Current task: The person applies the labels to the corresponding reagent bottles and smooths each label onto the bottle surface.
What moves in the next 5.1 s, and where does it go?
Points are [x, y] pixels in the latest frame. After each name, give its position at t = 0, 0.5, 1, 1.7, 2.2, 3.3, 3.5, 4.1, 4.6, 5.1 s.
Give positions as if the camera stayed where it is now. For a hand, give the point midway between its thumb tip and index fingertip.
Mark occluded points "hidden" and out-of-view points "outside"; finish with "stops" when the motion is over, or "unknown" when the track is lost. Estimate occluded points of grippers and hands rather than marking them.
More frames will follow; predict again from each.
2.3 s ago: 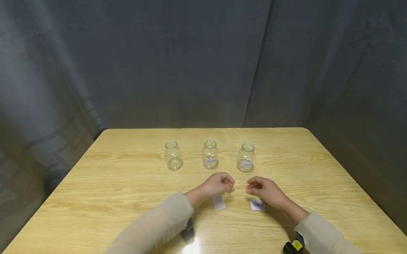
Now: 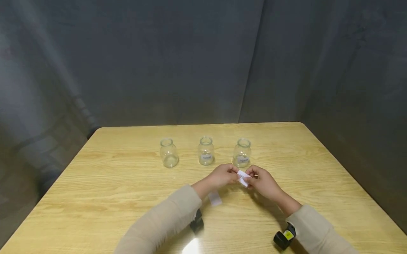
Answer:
white handwritten label: [244, 178] [240, 171] [233, 171] [224, 166] [220, 163] [220, 168] [220, 168] [219, 168] [215, 168] [215, 170]
left hand: [244, 178] [240, 169] [232, 167] [223, 167] [219, 164] [214, 167] [215, 169] [214, 167] [213, 168] [216, 171]
right hand: [248, 180] [245, 172] [237, 168] [231, 164] [227, 163] [224, 163] [224, 163] [224, 162] [221, 168] [217, 172]

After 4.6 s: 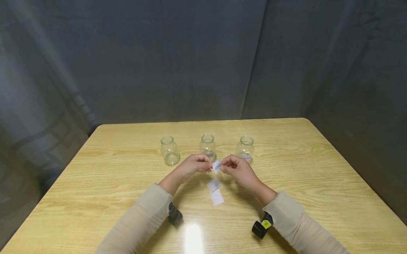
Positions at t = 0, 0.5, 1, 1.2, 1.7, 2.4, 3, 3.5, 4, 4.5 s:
white handwritten label: [217, 167] [217, 169] [215, 172] [213, 173] [210, 171] [205, 173] [199, 172] [192, 169] [183, 165] [176, 164]
white label backing paper: hidden hidden [213, 174] [210, 175] [205, 175] [195, 177] [193, 192] stops
left hand: [214, 167] [218, 170] [211, 170] [211, 170] [206, 173] [196, 176] [192, 176] [187, 171] [178, 169] [172, 169]
right hand: [223, 167] [219, 171] [219, 172] [216, 175] [212, 172] [207, 170] [201, 168] [192, 164] [189, 164] [183, 163]

